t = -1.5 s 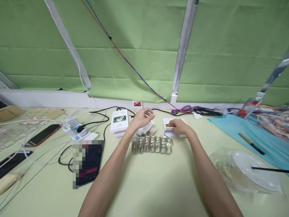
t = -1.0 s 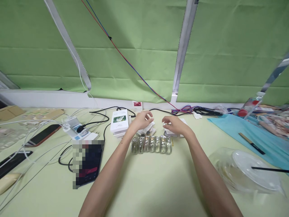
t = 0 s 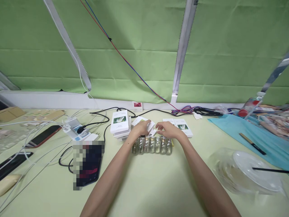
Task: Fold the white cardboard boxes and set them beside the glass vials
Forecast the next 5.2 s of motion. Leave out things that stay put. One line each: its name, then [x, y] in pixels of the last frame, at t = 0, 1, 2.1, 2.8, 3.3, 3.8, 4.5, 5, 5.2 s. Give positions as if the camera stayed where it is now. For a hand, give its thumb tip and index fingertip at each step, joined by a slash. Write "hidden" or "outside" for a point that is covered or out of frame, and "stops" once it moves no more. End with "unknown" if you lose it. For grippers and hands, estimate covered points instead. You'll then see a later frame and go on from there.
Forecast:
white cardboard box with green flower picture: hidden [147, 126] [148, 125] [149, 123] [151, 118] [154, 116] [157, 116] [159, 113] [159, 113]
right hand: [158, 132]/[156, 130] [162, 133]/[152, 137] [161, 134]/[154, 138] [161, 133]/[153, 136] [160, 134]/[152, 136] [161, 116]/[155, 120] [160, 115]/[159, 117] [160, 115]/[159, 113] [160, 115]/[159, 113]

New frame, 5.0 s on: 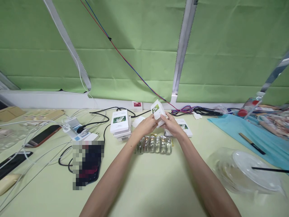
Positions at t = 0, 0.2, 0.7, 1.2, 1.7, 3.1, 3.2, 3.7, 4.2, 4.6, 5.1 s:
white cardboard box with green flower picture: [158, 113] [159, 113] [160, 114] [160, 115] [162, 111] [160, 103] [160, 103] [161, 102] stops
left hand: [156, 125]/[158, 127] [156, 127]/[157, 128] [147, 134]/[146, 135] [150, 134]/[148, 133] [158, 121]/[157, 115] [159, 109]/[157, 102] [159, 109]/[157, 102] [158, 111]/[158, 103] stops
right hand: [159, 115]/[159, 113] [160, 115]/[159, 112] [161, 115]/[161, 113] [163, 115]/[161, 114] [167, 111]/[164, 111] [167, 110]/[169, 100] [167, 111]/[169, 99] [167, 113]/[166, 100] [167, 112]/[166, 101] stops

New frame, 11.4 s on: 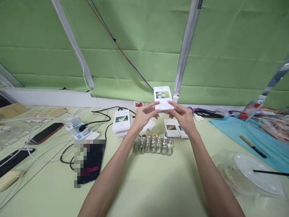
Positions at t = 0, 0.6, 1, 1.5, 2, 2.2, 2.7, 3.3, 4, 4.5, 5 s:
white cardboard box with green flower picture: [163, 99] [163, 99] [163, 102] [161, 101] [169, 112] [170, 116] [172, 117] [171, 121] [170, 124] stops
left hand: [161, 111]/[160, 103] [161, 111]/[160, 103] [162, 111]/[160, 104] [160, 110]/[155, 99] [167, 125]/[162, 107] [168, 129]/[164, 108] [161, 126]/[157, 113] [149, 131]/[147, 126] unknown
right hand: [169, 110]/[168, 102] [168, 109]/[167, 102] [168, 109]/[167, 103] [169, 110]/[170, 100] [168, 110]/[172, 108] [166, 113]/[171, 109] [167, 119]/[174, 107] [172, 127]/[172, 112] [171, 129]/[169, 116] stops

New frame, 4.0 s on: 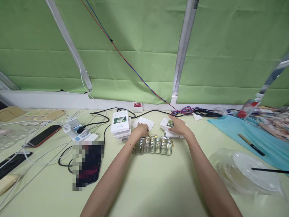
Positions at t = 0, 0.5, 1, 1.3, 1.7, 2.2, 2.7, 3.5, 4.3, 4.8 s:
plain white cardboard insert: [144, 124] [144, 124] [143, 123] [146, 123] [148, 121] [152, 118] [157, 118] stops
right hand: [170, 129]/[167, 116] [168, 128]/[166, 115] [168, 128]/[166, 117] [167, 128]/[166, 117] [166, 127]/[165, 116] [160, 123]/[164, 109] [156, 121]/[168, 103] [158, 119]/[169, 104] [158, 120]/[165, 103] [158, 120]/[165, 103]

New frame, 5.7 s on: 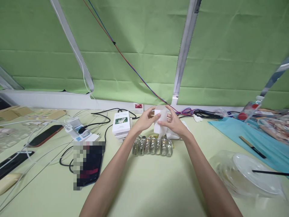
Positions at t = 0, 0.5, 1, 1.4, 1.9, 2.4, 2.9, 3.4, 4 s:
right hand: [159, 122]/[165, 105] [158, 121]/[165, 105] [158, 120]/[166, 104] [158, 121]/[167, 103] [158, 120]/[168, 103] [158, 121]/[167, 102] [160, 121]/[170, 101] stops

